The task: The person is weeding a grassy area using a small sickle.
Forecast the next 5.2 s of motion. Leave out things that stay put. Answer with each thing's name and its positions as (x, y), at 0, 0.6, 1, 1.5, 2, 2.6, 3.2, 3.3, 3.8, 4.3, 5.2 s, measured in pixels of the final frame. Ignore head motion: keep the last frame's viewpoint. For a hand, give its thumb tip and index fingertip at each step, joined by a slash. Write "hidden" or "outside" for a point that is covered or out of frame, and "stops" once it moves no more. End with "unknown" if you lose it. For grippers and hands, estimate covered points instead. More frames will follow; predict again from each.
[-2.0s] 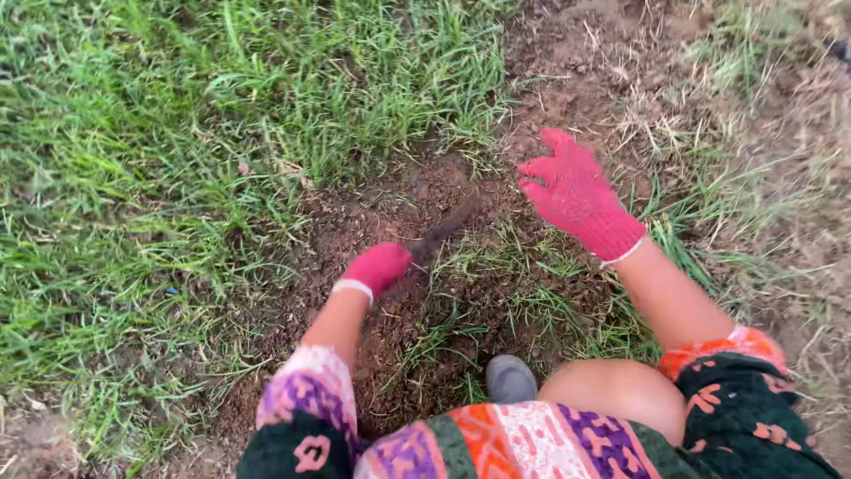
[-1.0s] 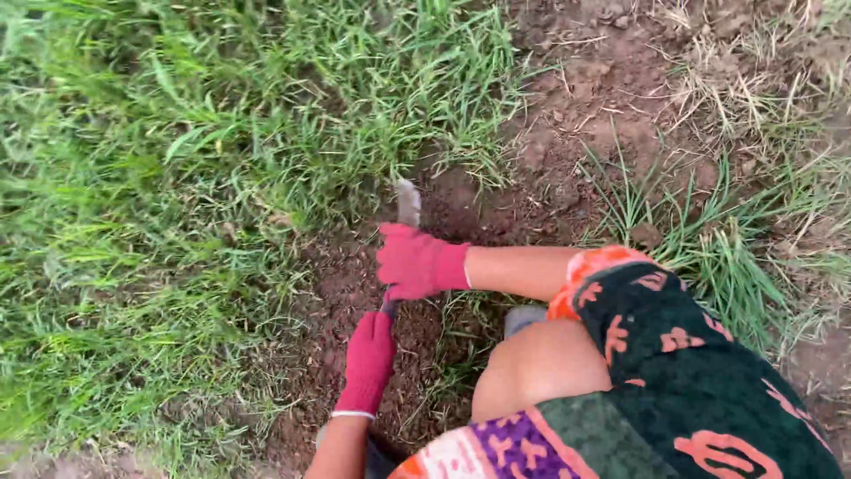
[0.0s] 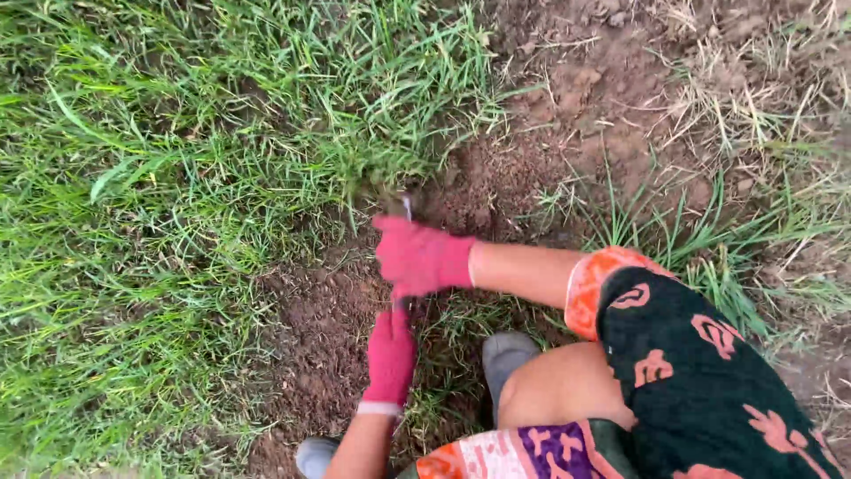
small curved metal sickle: (404, 263) (402, 244) (414, 229) (432, 207) (432, 181) (464, 200) (426, 179) (449, 163) (502, 214) (502, 225) (370, 298)
left hand: (398, 306)/(411, 325) (410, 276)/(411, 297) (418, 268)/(420, 289) (426, 239)/(425, 257) (434, 215)/(431, 232) (440, 234)/(424, 249) (454, 205)/(441, 221) (455, 208)/(441, 223) (468, 230)/(452, 243) (470, 226)/(454, 243) (383, 350)/(389, 351)
right hand: (392, 298)/(413, 276) (389, 274)/(405, 248) (404, 262)/(424, 231) (419, 227)/(445, 207) (422, 199)/(456, 182) (439, 223)/(470, 200) (449, 186)/(479, 163) (451, 186)/(483, 165) (458, 218)/(510, 205) (471, 221)/(522, 214) (366, 344)/(387, 311)

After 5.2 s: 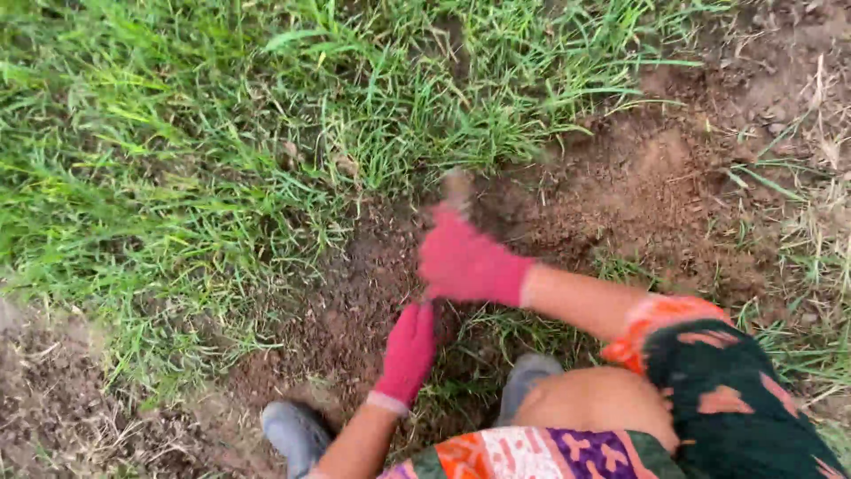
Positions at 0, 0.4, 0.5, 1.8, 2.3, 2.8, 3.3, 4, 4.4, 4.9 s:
small curved metal sickle: (443, 255) (427, 262) (417, 256) (488, 247) (504, 227) (542, 214) (545, 215) (356, 241) (392, 256) (369, 247)
left hand: (436, 309)/(433, 313) (420, 317)/(417, 328) (415, 313)/(415, 326) (460, 299)/(451, 315) (474, 276)/(465, 287) (504, 256)/(490, 273) (506, 247)/(487, 260) (345, 288)/(361, 300) (391, 299)/(391, 304) (377, 291)/(379, 291)
right hand: (429, 296)/(461, 272) (415, 304)/(426, 279) (408, 307)/(426, 278) (455, 285)/(473, 268) (466, 276)/(507, 246) (501, 252)/(541, 233) (511, 238)/(546, 225) (495, 247)/(509, 234) (422, 248)/(429, 239) (431, 192)/(434, 197)

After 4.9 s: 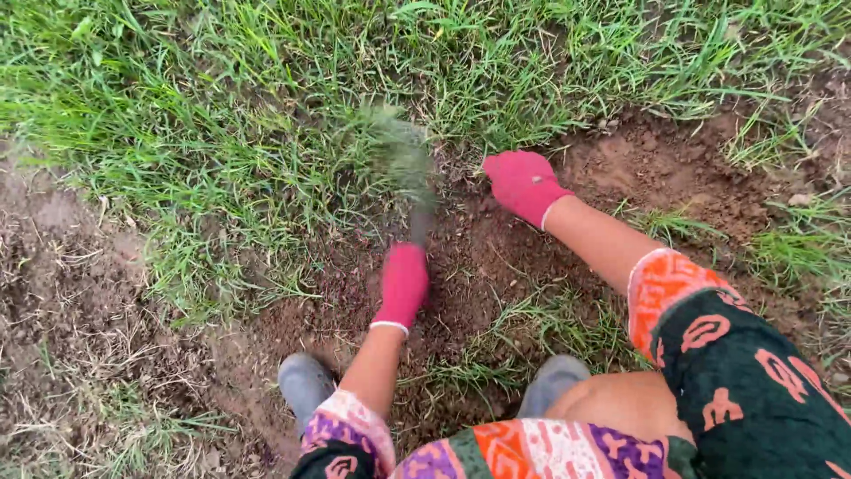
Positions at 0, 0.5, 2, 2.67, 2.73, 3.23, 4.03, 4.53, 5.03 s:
small curved metal sickle: (420, 213) (431, 203) (431, 210) (455, 226) (459, 235) (461, 250) (324, 186) (465, 210) (494, 231)
left hand: (417, 257)/(418, 258) (424, 247)/(421, 257) (408, 250)/(414, 230) (430, 265)/(421, 276) (440, 275)/(433, 285) (457, 299)/(450, 312) (381, 217)/(395, 232) (445, 251)/(442, 269) (460, 256)/(454, 264)
right hand: (499, 174)/(500, 181) (531, 196)/(536, 197) (486, 162)/(482, 168) (556, 194)/(559, 201) (557, 191)/(565, 200) (465, 174)/(472, 177) (516, 166)/(510, 166) (537, 173)/(517, 168) (612, 224)/(595, 223)

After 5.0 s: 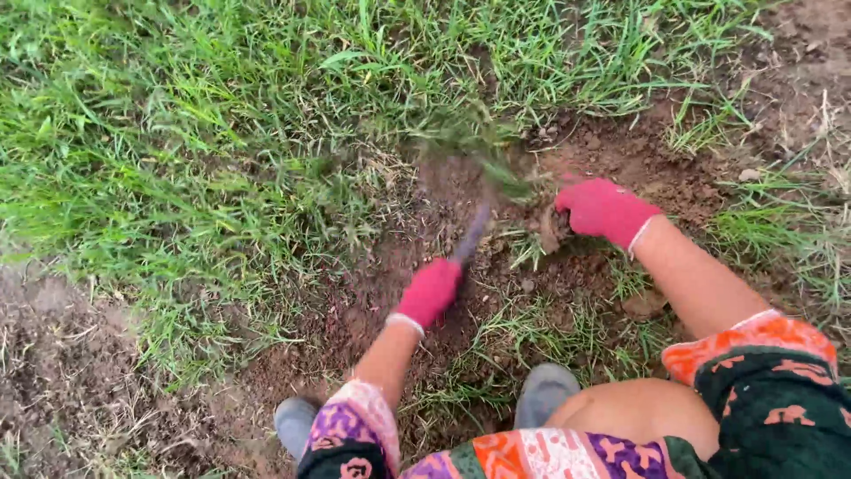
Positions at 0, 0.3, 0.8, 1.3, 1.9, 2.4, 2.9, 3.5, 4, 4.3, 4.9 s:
small curved metal sickle: (473, 233) (316, 179) (386, 184) (467, 220) (441, 241) (461, 207) (393, 165) (490, 289) (480, 292) (412, 208) (486, 89)
left hand: (443, 261)/(438, 269) (396, 248)/(390, 248) (403, 234)/(403, 243) (470, 251)/(459, 258) (426, 283)/(423, 288) (433, 253)/(428, 264) (397, 227)/(405, 237) (471, 298)/(457, 311) (451, 308)/(434, 316) (394, 248)/(389, 265) (454, 137)/(440, 158)
right hand: (586, 212)/(570, 213) (570, 188)/(560, 175) (534, 188)/(543, 198) (534, 197)/(532, 192) (497, 164)/(485, 160) (527, 176)/(527, 180) (550, 283)/(555, 287) (564, 250)/(569, 264) (591, 173)/(595, 193) (511, 255)/(517, 225) (583, 208)/(597, 199)

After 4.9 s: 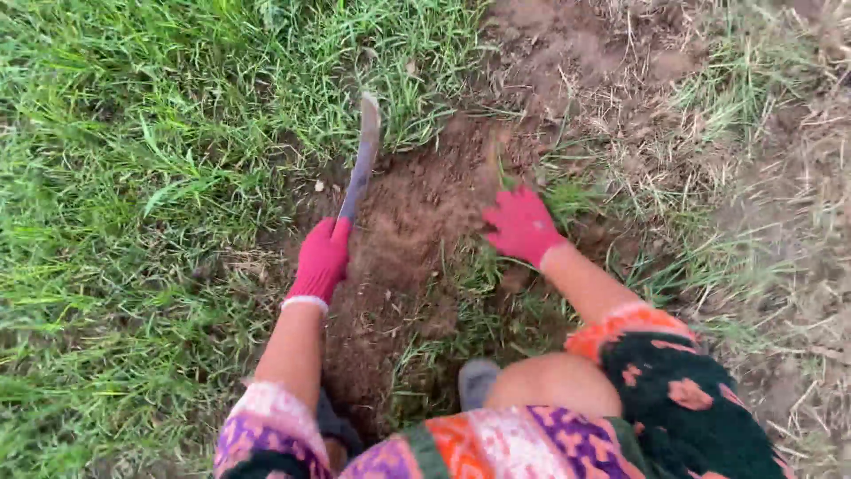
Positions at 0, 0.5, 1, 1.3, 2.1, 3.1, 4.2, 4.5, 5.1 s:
small curved metal sickle: (360, 173) (391, 164) (414, 174) (388, 244) (382, 265) (433, 251) (420, 230) (394, 223) (427, 210)
left hand: (349, 221)/(348, 242) (377, 204)/(377, 215) (384, 226)/(376, 232) (361, 290)/(362, 308) (386, 310)/(388, 329) (420, 286)/(413, 305) (416, 270)/(409, 293) (397, 272)/(393, 292) (420, 245)/(415, 266)
right hand: (491, 232)/(499, 219) (673, 255)/(670, 247) (508, 222)/(522, 217) (377, 268)/(391, 260) (379, 283)/(390, 278) (418, 261)/(442, 251) (409, 238)/(438, 234) (396, 230)/(404, 227) (416, 215)/(441, 209)

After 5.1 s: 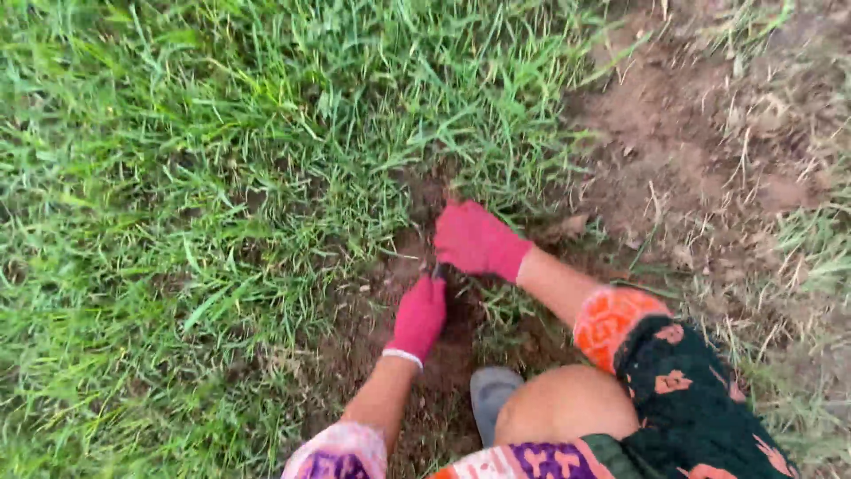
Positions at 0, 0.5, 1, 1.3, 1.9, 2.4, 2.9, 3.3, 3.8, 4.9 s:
small curved metal sickle: (445, 242) (486, 249) (492, 232) (439, 246) (470, 214) (491, 194) (494, 225) (425, 171) (354, 95) (508, 150)
left hand: (438, 277)/(431, 296) (458, 275)/(443, 293) (455, 262)/(439, 276) (429, 294)/(424, 312) (446, 257)/(438, 274) (467, 232)/(453, 251) (464, 259)/(454, 272) (418, 233)/(416, 243) (407, 186)/(406, 202) (460, 183)/(444, 197)
right hand: (434, 250)/(461, 245) (464, 248)/(490, 247) (461, 236)/(489, 233) (431, 265)/(446, 256) (448, 241)/(477, 232) (472, 209)/(508, 216) (464, 238)/(494, 222) (516, 270)/(531, 223) (601, 294)/(615, 267) (661, 401)/(680, 371)

